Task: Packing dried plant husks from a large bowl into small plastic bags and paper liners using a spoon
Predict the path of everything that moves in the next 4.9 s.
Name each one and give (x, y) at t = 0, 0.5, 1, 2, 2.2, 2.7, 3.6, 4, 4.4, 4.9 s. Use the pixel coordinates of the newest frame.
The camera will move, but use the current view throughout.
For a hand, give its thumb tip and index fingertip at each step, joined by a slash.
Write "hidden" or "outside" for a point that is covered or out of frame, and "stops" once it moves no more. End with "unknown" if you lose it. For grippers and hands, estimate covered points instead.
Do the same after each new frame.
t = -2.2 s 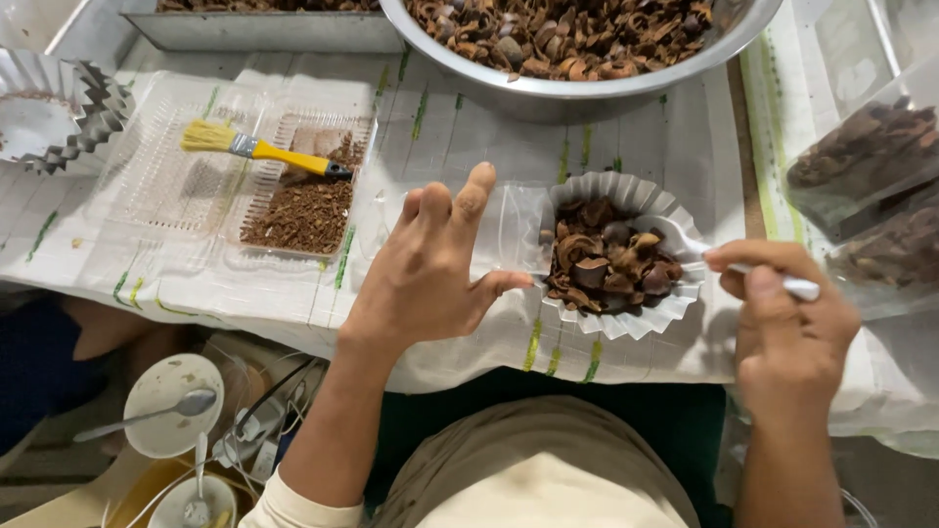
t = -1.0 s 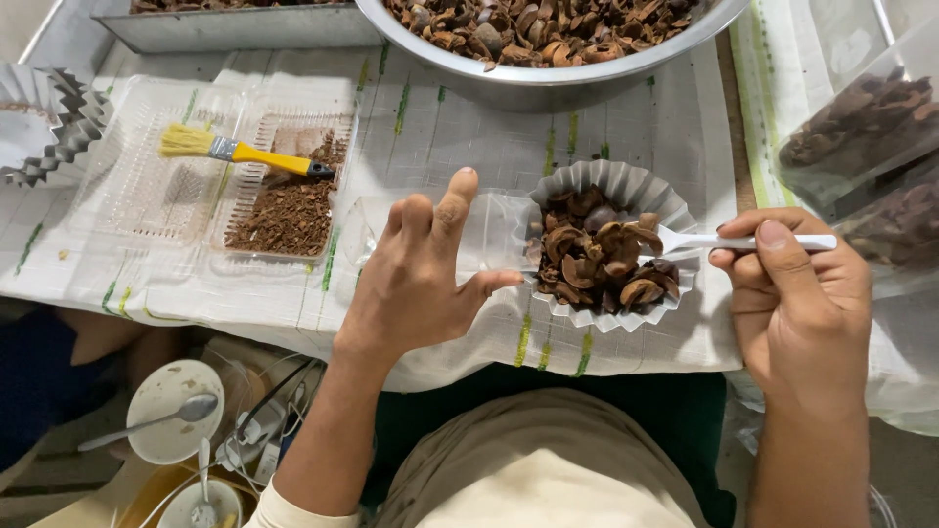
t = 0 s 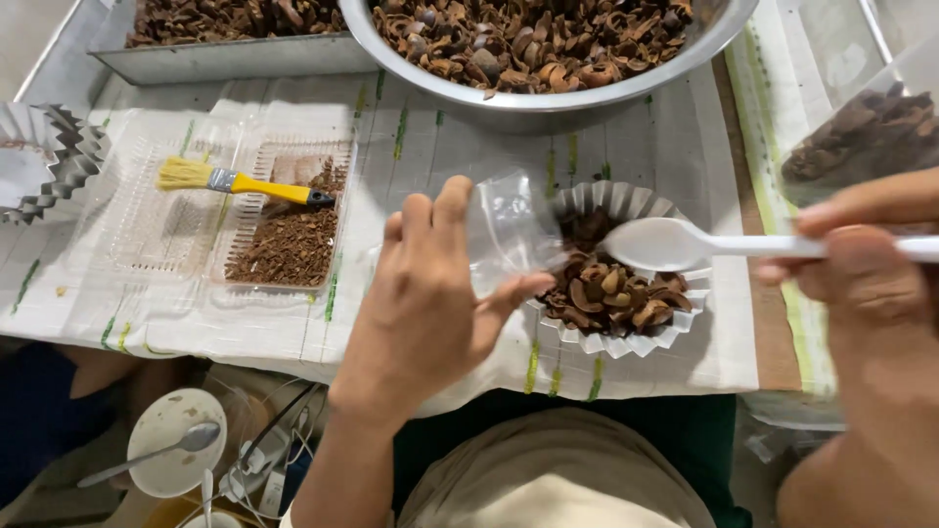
white plastic spoon: (763, 246) (765, 281) (767, 307) (701, 268) (709, 265) (712, 263) (818, 268) (735, 271) (717, 253) (697, 240)
small clear plastic zip bag: (493, 238) (497, 241) (482, 236) (478, 249) (487, 260) (526, 282) (500, 264) (503, 268) (499, 269) (473, 236)
left hand: (552, 287)/(475, 188) (551, 287)/(468, 198) (538, 285)/(464, 188) (535, 292)/(462, 195) (543, 308)/(471, 202) (579, 344)/(518, 229) (557, 317)/(483, 210) (555, 318)/(487, 212) (548, 316)/(483, 212) (525, 280)/(449, 185)

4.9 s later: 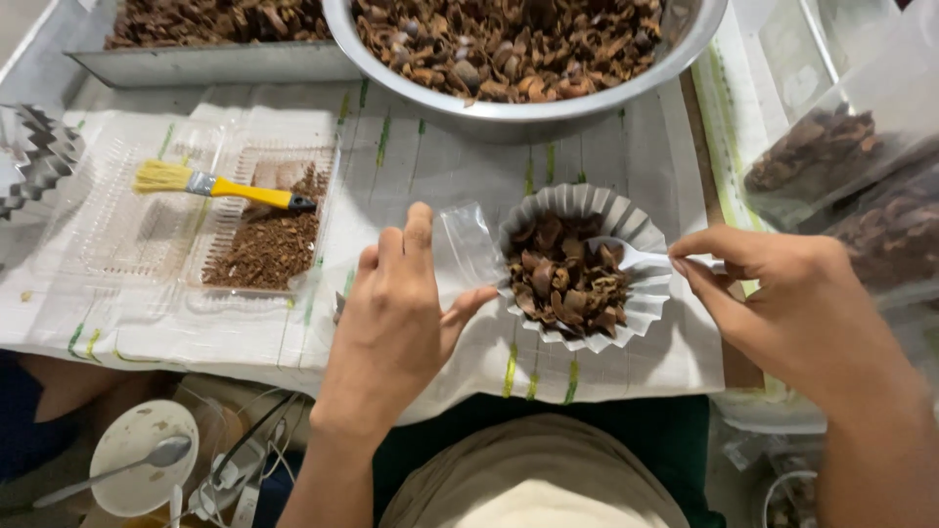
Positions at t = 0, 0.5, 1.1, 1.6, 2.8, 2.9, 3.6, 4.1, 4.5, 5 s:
white plastic spoon: (660, 260) (646, 247) (650, 246) (545, 303) (679, 268) (672, 281) (664, 266) (640, 238) (486, 241) (634, 192)
small clear plastic zip bag: (448, 255) (450, 253) (476, 271) (501, 285) (493, 279) (496, 281) (481, 264) (480, 262) (448, 261) (450, 263)
left hand: (498, 298)/(423, 206) (498, 297)/(423, 203) (523, 319)/(461, 217) (552, 340)/(484, 234) (541, 327)/(472, 235) (541, 327)/(472, 235) (532, 311)/(455, 209) (536, 312)/(470, 206) (509, 318)/(438, 204) (499, 305)/(445, 219)
right hand: (682, 280)/(675, 268) (651, 264)/(630, 241) (671, 255)/(661, 239) (590, 300)/(574, 278) (717, 279)/(698, 263) (705, 286)/(689, 273) (694, 265)/(680, 256) (679, 236)/(666, 222) (555, 229)/(523, 229) (671, 216)/(661, 196)

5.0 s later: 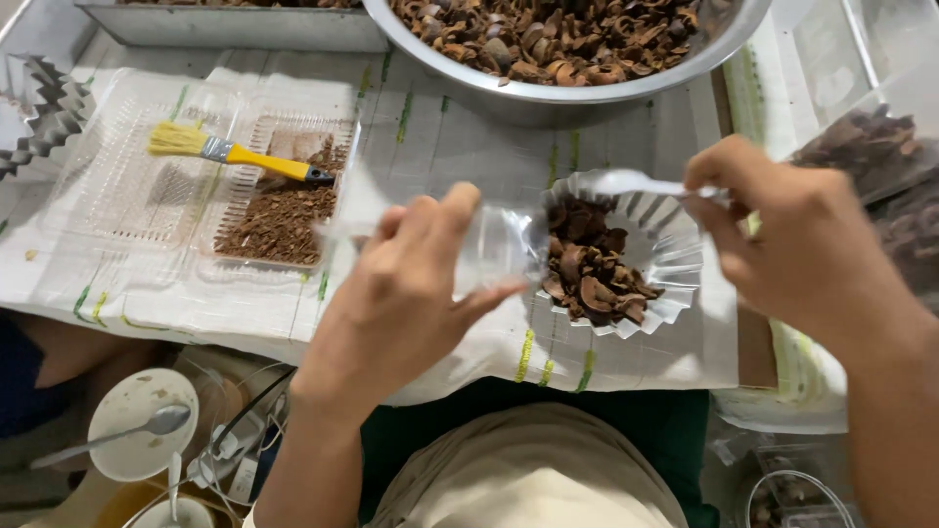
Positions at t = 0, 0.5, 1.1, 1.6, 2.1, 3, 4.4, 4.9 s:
white plastic spoon: (663, 186) (664, 215) (657, 223) (642, 246) (662, 249) (563, 225) (657, 282) (672, 261)
small clear plastic zip bag: (477, 246) (518, 254) (516, 252) (515, 249) (503, 242) (513, 235) (549, 258) (539, 251)
left hand: (524, 292)/(475, 200) (560, 312)/(516, 201) (559, 308)/(516, 198) (558, 307)/(513, 196) (548, 296)/(497, 182) (557, 302)/(509, 191) (578, 313)/(553, 214) (572, 300)/(534, 215)
right hand: (699, 213)/(691, 193) (765, 257)/(690, 215) (756, 252)/(679, 214) (680, 257)/(641, 236) (683, 264)/(649, 233) (650, 232)/(621, 250) (696, 307)/(657, 270) (718, 287)/(687, 250)

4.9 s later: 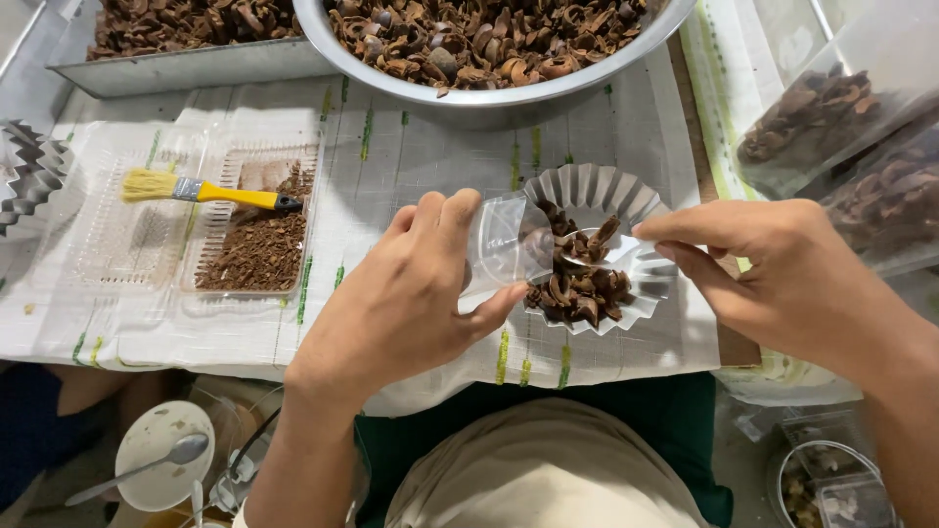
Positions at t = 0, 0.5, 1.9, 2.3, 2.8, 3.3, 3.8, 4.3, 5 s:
white plastic spoon: (628, 243) (569, 222) (623, 264) (624, 260) (639, 237) (591, 227) (590, 153) (612, 186) (647, 203)
small clear plastic zip bag: (487, 249) (494, 248) (496, 257) (498, 263) (488, 255) (495, 255) (446, 227) (492, 252) (492, 248)
left hand: (526, 295)/(478, 214) (518, 291)/(488, 232) (521, 315)/(496, 235) (527, 324)/(494, 229) (522, 312)/(480, 228) (534, 309)/(492, 223) (488, 273)/(433, 196) (520, 304)/(483, 251) (526, 304)/(486, 228)
right hand: (676, 265)/(640, 232) (666, 236)/(627, 250) (659, 274)/(628, 260) (662, 267)/(627, 248) (676, 250)/(646, 229) (615, 234)/(599, 229) (669, 150)/(636, 132) (684, 198)/(634, 187) (720, 223)/(671, 198)

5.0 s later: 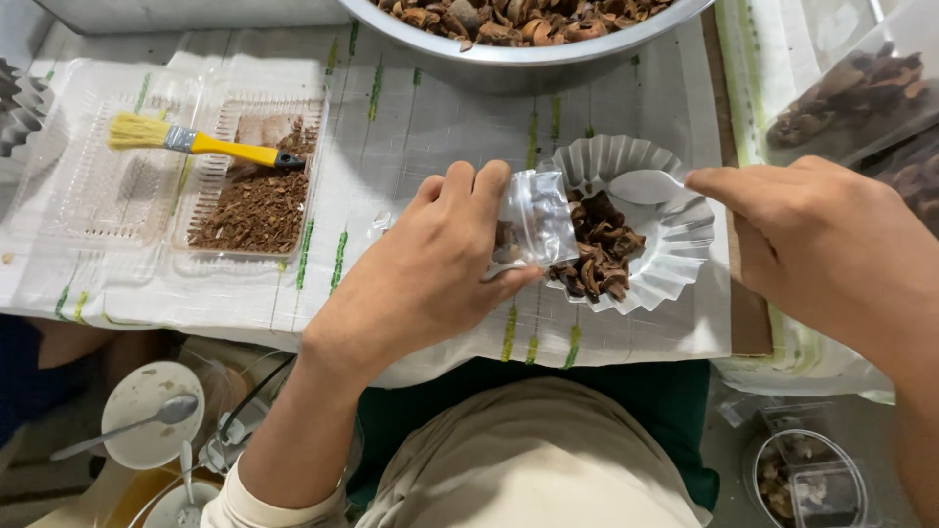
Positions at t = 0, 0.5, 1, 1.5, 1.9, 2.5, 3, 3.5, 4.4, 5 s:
white plastic spoon: (672, 186) (643, 249) (652, 224) (557, 195) (492, 143) (577, 120) (714, 212) (698, 263) (651, 253) (589, 201)
small clear plastic zip bag: (511, 223) (510, 224) (501, 217) (499, 218) (432, 208) (429, 204) (554, 255) (554, 251) (505, 222) (498, 212)
left hand: (542, 283)/(507, 201) (544, 281)/(507, 206) (541, 269)/(493, 190) (533, 273)/(496, 190) (477, 252)/(418, 169) (463, 254)/(416, 183) (573, 315)/(535, 268) (574, 308)/(535, 258) (546, 275)/(494, 183) (537, 268)/(488, 175)
right hand: (748, 211)/(697, 182) (695, 267)/(646, 236) (711, 244)/(663, 216) (623, 221)/(574, 193) (585, 167)/(513, 164) (702, 138)/(645, 160) (756, 188)/(774, 216) (718, 256)/(711, 267) (669, 268)/(649, 255) (646, 219)/(631, 218)

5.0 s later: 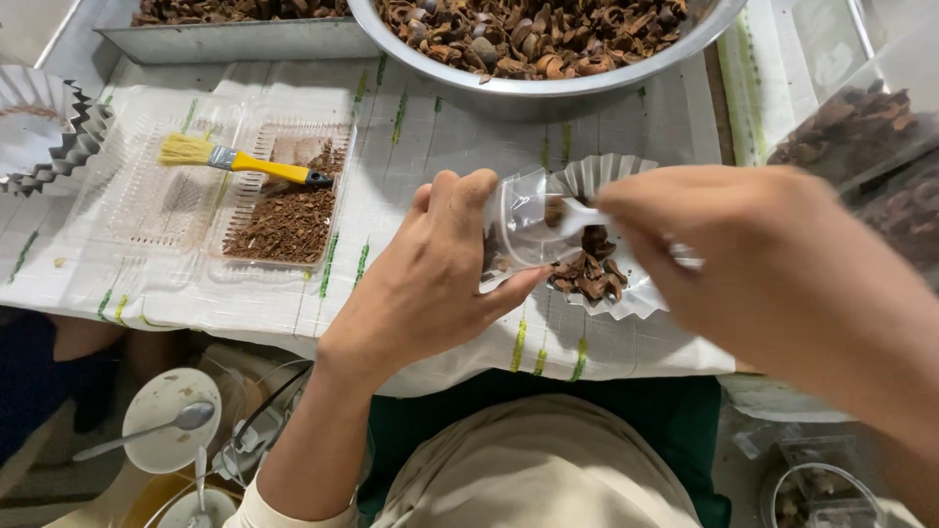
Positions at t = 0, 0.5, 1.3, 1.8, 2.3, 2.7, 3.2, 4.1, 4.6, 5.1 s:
white plastic spoon: (590, 216) (601, 222) (614, 229) (656, 181) (638, 227) (637, 246) (671, 211) (641, 136) (654, 227) (687, 228)
small clear plastic zip bag: (508, 226) (432, 228) (495, 238) (511, 240) (515, 239) (516, 238) (496, 236) (484, 219) (520, 259) (531, 253)
left hand: (543, 278)/(499, 192) (471, 276)/(435, 188) (525, 275)/(486, 217) (547, 283)/(490, 223) (547, 277)/(489, 243) (549, 275)/(489, 240) (538, 279)/(482, 194) (529, 260)/(468, 191) (533, 293)/(512, 244) (556, 295)/(527, 220)

